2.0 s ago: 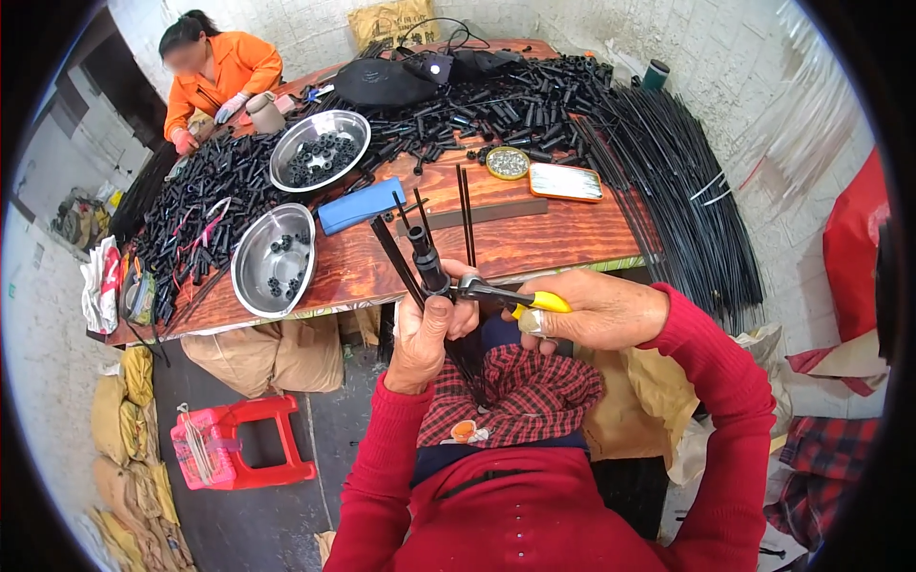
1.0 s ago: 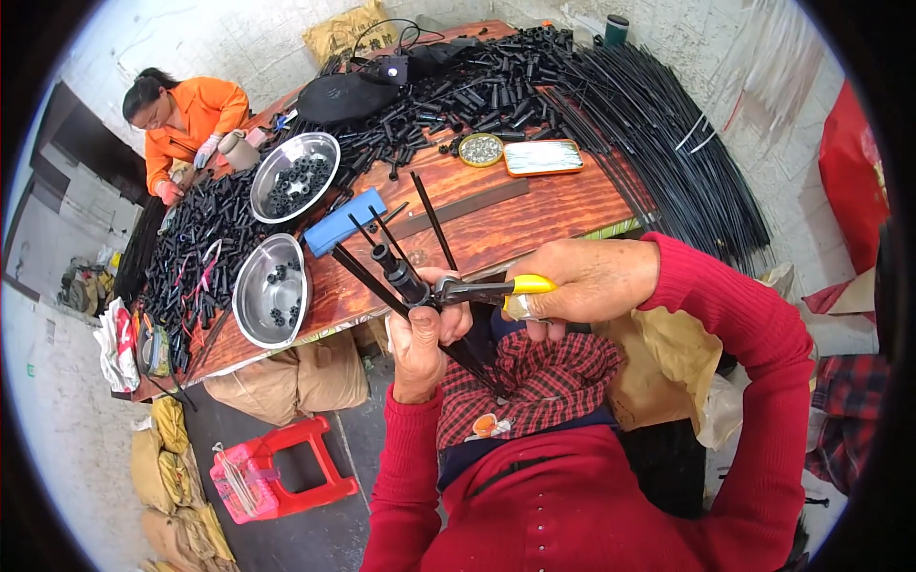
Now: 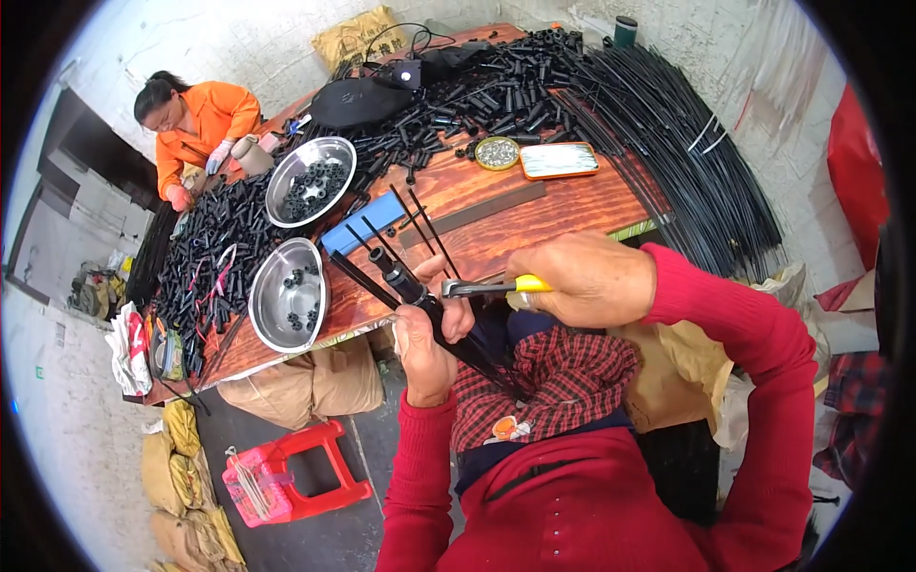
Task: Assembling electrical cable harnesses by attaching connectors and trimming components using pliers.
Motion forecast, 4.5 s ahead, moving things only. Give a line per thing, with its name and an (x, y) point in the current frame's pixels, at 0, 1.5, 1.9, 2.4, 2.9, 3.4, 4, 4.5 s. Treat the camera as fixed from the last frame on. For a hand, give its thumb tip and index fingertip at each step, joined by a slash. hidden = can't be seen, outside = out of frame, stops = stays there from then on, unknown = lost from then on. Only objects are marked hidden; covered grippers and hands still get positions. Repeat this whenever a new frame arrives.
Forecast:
yellow-handled pliers: (507, 286) (514, 271) (505, 234) (520, 227) stops
bundle of thin black rods: (441, 315) (432, 323) (418, 337) (365, 362) (387, 406) (616, 375) (535, 293) (524, 305)
left hand: (397, 310)/(438, 255) (372, 309)/(435, 259) (369, 332)/(415, 307) (303, 375)/(364, 342) (229, 418)/(255, 405) (488, 348)/(513, 352) (531, 394)/(542, 386) (530, 401)/(547, 390)
right hand: (527, 305)/(522, 285) (516, 295)/(535, 303) (520, 245)/(520, 221) (539, 395)/(534, 384) (531, 417)/(535, 403) (646, 378)/(624, 332) (513, 309)/(500, 336) (522, 287)/(512, 303)

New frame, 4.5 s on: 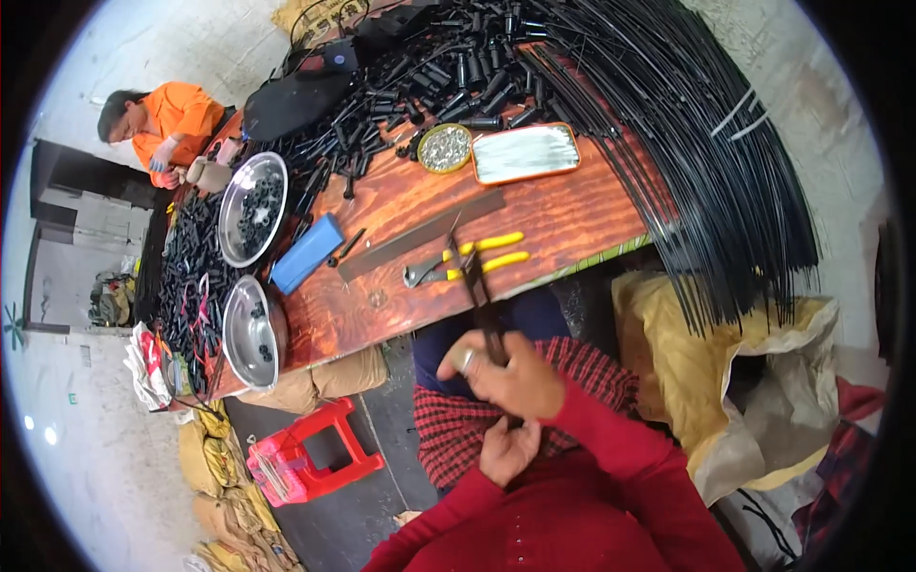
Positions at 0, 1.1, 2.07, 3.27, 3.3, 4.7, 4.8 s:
bundle of thin black rods: (491, 332) (450, 338) (406, 479) (407, 462) (406, 462) (400, 475) (401, 475)
left hand: (508, 413)/(525, 404) (398, 324)/(352, 263) (381, 439)/(335, 341) (374, 420)/(347, 379) (374, 419)/(347, 379) (356, 447)/(347, 415) (355, 447)/(346, 417)
right hand: (458, 355)/(448, 369) (427, 354)/(424, 361) (399, 428)/(364, 420) (390, 425)/(394, 398) (390, 424)/(391, 400) (377, 426)/(373, 421) (372, 415)/(369, 416)

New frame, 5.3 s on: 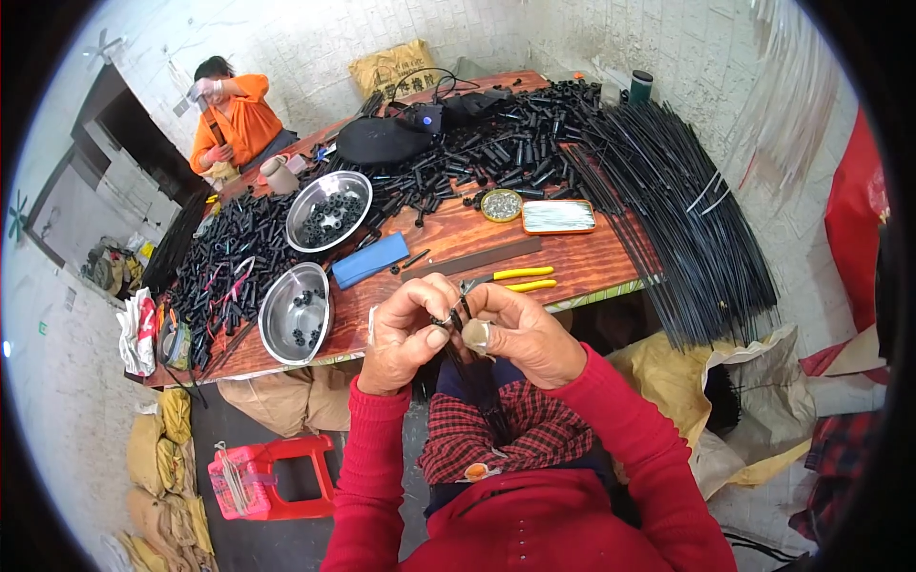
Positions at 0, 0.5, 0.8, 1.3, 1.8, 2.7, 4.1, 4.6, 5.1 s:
bundle of thin black rods: (478, 379) (480, 373) (476, 369) (477, 371) (482, 371) (500, 328) (474, 354) stops
left hand: (448, 338)/(442, 319) (447, 326)/(437, 310) (449, 322)/(436, 304) (457, 325)/(438, 312) (457, 322)/(445, 300) (467, 242)/(465, 237) (417, 272)/(437, 252) (409, 276)/(426, 258) (410, 263)/(432, 247)
right hand: (474, 324)/(466, 323) (469, 321)/(464, 323) (459, 338)/(458, 323) (459, 337)/(458, 325) (471, 327)/(469, 319) (505, 306)/(505, 303) (464, 319)/(452, 299) (452, 326)/(447, 312) (454, 321)/(449, 308)

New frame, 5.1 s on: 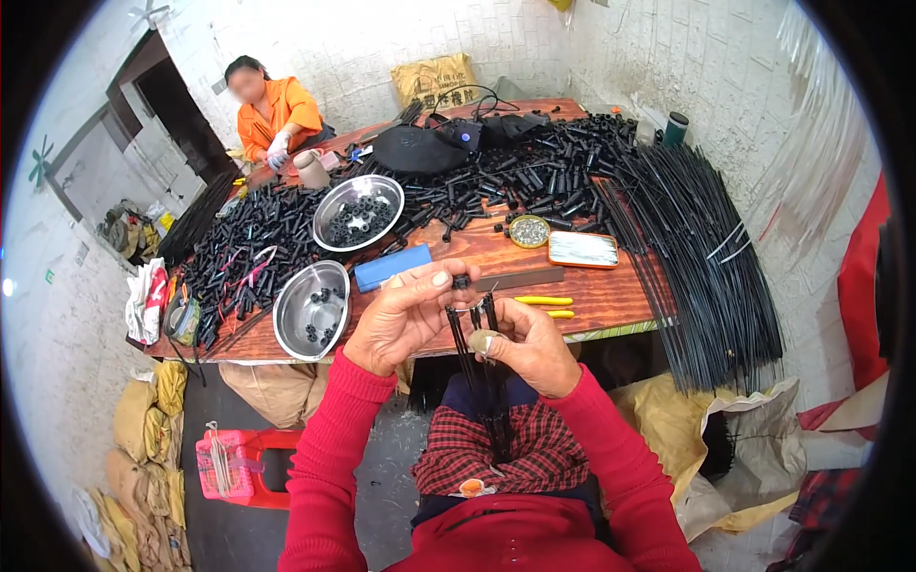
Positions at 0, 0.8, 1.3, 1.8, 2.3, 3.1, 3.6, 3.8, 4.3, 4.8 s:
round black notched cap: (461, 282) (461, 297) (463, 295) (462, 300) (466, 309) (472, 302) (475, 299) (476, 301) (471, 311) (466, 333)
left hand: (441, 279)/(464, 266) (443, 285)/(464, 276) (446, 290)/(469, 270) (448, 291)/(464, 282) (451, 299)/(463, 291) (455, 320)/(464, 281) (464, 317)/(464, 281) (464, 317)/(465, 286) (455, 326)/(458, 302) (455, 349)/(460, 311)
right hand: (476, 340)/(472, 327) (471, 339)/(464, 321) (471, 339)/(467, 323) (470, 342)/(464, 323) (476, 340)/(468, 328) (483, 333)/(469, 323) (484, 328)/(479, 323) (487, 331)/(475, 320) (482, 344)/(477, 336) (482, 362)/(469, 352)

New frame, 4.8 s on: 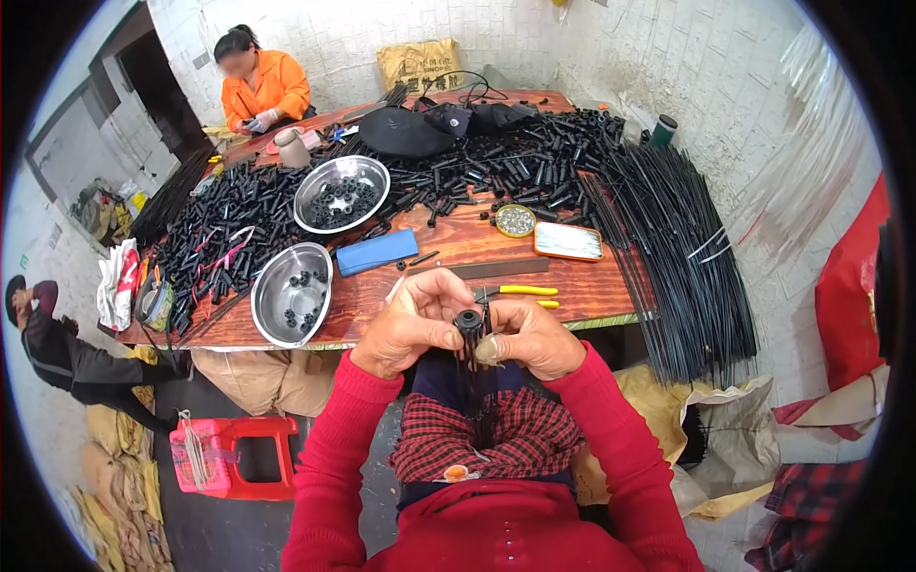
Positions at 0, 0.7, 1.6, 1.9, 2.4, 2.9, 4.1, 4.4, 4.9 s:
bundle of thin black rods: (479, 383) (489, 385) (461, 365) (460, 369) (461, 367) (457, 371) (481, 378) (487, 376) (491, 372)
round black notched cap: (468, 322) (496, 330) (420, 287) (412, 285) (416, 285) (414, 290) (443, 301) (456, 302) (473, 304)
left hand: (457, 339)/(461, 299) (481, 358)/(480, 315) (428, 308)/(426, 276) (417, 306)/(413, 272) (419, 303)/(417, 269) (431, 308)/(426, 267) (460, 312)/(455, 282) (470, 314)/(463, 288) (489, 323)/(482, 292)
right hand: (481, 352)/(466, 341) (503, 355)/(485, 348) (448, 321)/(444, 318) (448, 322)/(454, 321) (445, 322)/(451, 322) (435, 322)/(453, 331) (472, 335)/(480, 291) (490, 326)/(497, 298) (510, 300)/(502, 300)

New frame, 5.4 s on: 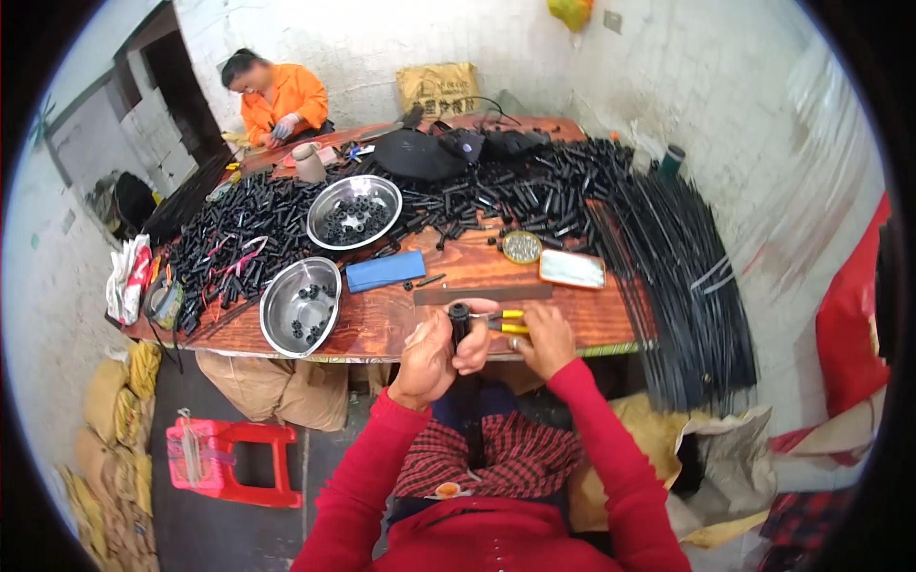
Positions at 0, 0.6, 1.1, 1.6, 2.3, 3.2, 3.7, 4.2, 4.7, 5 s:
yellow-handled pliers: (505, 320) (517, 321) (531, 277) (506, 290) (537, 307) (530, 311) (535, 318) (545, 323) (538, 326) (550, 351)
bundle of thin black rods: (467, 383) (457, 389) (452, 389) (457, 396) (455, 395) (461, 399) (465, 404) (464, 400) (462, 402) (464, 411)
round black notched cap: (458, 312) (456, 306) (449, 307) (459, 313) (461, 312) (473, 320) (480, 324) (481, 324) (477, 326) (482, 343)
left hand: (437, 309)/(491, 305) (438, 309)/(485, 293) (447, 316)/(473, 295) (467, 319)/(482, 306) (461, 323)/(486, 300) (485, 332)/(497, 306) (491, 336)/(502, 312) (490, 336)/(507, 312) (490, 340)/(504, 311) (494, 358)/(511, 331)
right hand: (516, 338)/(525, 320) (528, 331)/(535, 322) (511, 324)/(505, 294) (492, 325)/(486, 310) (580, 328)/(548, 305) (587, 315)/(550, 289) (600, 315)/(548, 289) (610, 330)/(559, 313) (599, 337)/(554, 322) (598, 361)/(571, 363)

